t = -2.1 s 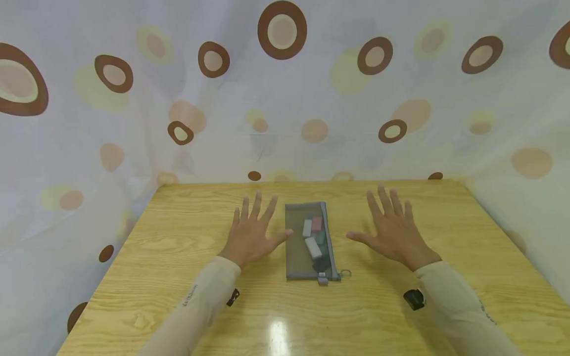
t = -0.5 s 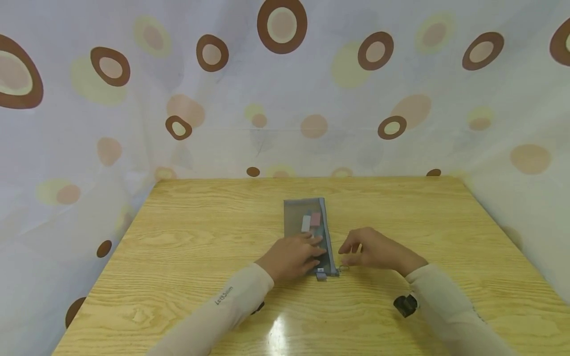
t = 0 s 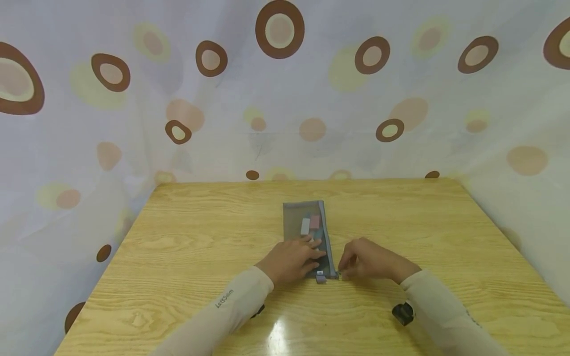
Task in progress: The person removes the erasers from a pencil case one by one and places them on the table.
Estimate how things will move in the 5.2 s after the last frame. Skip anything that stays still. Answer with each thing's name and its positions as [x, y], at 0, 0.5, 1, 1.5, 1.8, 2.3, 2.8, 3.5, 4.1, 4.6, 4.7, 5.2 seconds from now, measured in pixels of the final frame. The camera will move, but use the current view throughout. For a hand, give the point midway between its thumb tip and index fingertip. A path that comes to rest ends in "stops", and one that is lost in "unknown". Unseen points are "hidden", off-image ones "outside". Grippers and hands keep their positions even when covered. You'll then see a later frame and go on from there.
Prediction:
right hand: [344, 270] [347, 270] [345, 267] [342, 266] [342, 263] [343, 259] stops

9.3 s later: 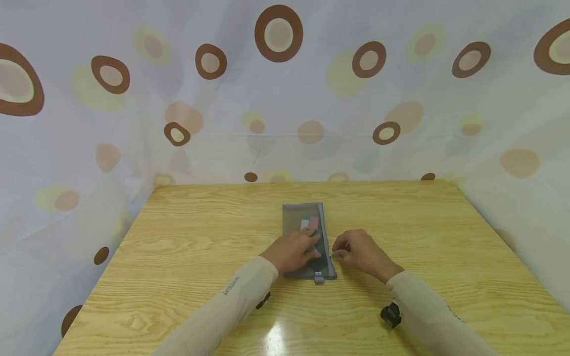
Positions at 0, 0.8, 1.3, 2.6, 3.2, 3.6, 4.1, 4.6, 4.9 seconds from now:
right hand: [338, 250] [340, 249] [340, 247] [339, 241] stops

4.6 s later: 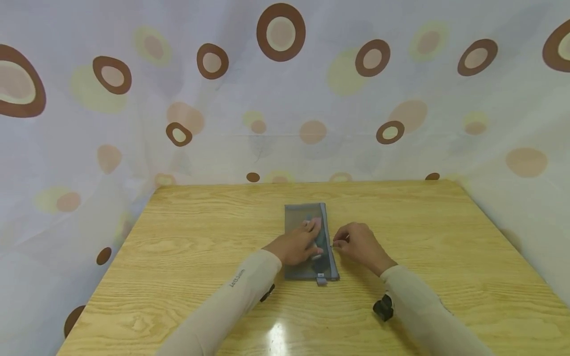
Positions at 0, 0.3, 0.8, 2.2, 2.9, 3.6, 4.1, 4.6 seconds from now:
right hand: [340, 240] [339, 240] [339, 237] [338, 234] [338, 233] [339, 230] stops

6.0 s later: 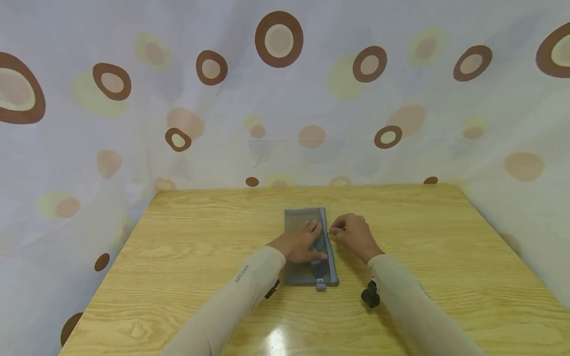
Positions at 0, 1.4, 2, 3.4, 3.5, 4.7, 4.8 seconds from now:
right hand: [336, 228] [335, 224] [334, 221] [336, 219] [335, 218] [335, 212] [335, 211]

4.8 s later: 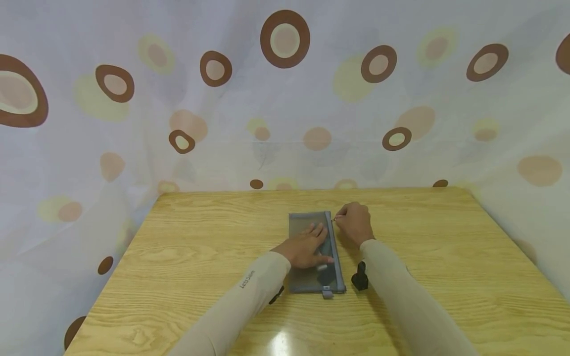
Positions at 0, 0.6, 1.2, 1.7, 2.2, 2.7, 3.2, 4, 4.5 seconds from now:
right hand: [341, 215] [342, 213] [342, 211] [342, 209] [342, 210] [342, 210] [342, 209] [342, 204] [343, 202]

